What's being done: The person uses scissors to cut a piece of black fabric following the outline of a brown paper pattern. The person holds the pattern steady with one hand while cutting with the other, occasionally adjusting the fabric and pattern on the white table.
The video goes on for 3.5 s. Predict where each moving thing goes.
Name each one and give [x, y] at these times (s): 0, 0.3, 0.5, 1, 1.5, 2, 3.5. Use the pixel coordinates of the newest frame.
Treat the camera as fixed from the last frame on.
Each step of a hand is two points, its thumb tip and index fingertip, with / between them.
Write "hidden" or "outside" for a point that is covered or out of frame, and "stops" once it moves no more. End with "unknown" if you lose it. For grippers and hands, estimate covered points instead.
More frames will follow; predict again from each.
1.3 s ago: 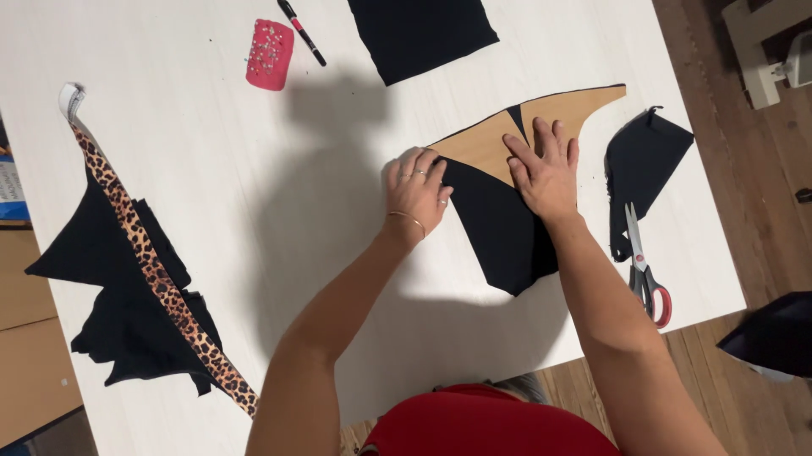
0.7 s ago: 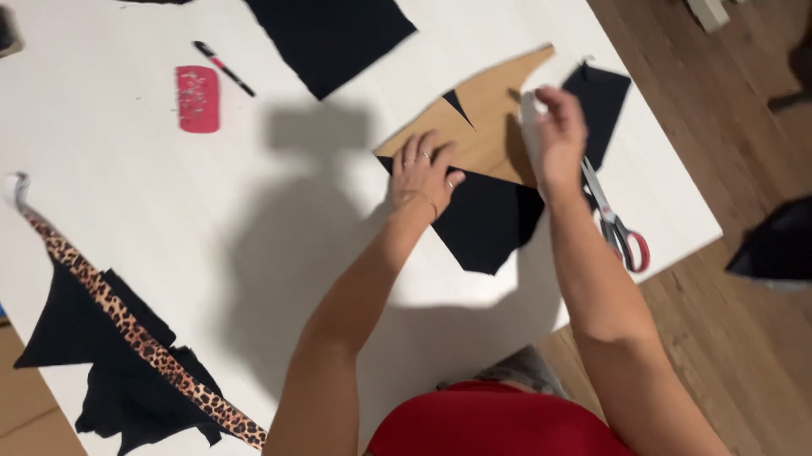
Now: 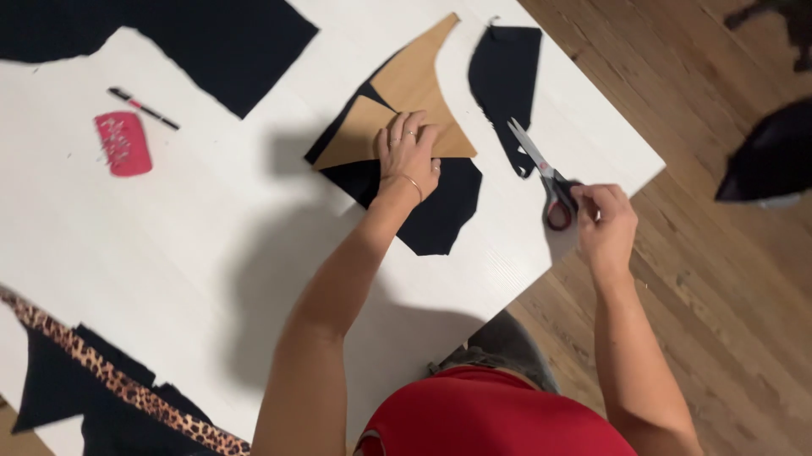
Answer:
brown paper pattern: [406, 111] [401, 118] [397, 116] [397, 112] [397, 113] [395, 115] [384, 119]
left hand: [432, 162]/[432, 130] [356, 172]/[331, 134] [335, 171]/[314, 141] [327, 162]/[318, 145] [324, 161]/[318, 145] [294, 178]/[303, 163] [380, 186]/[385, 164]
right hand: [577, 197]/[570, 190] [459, 172]/[470, 152] [451, 161]/[457, 154] [454, 162]/[452, 157] [473, 166]/[461, 149] [474, 171]/[454, 159] [468, 170]/[446, 159]

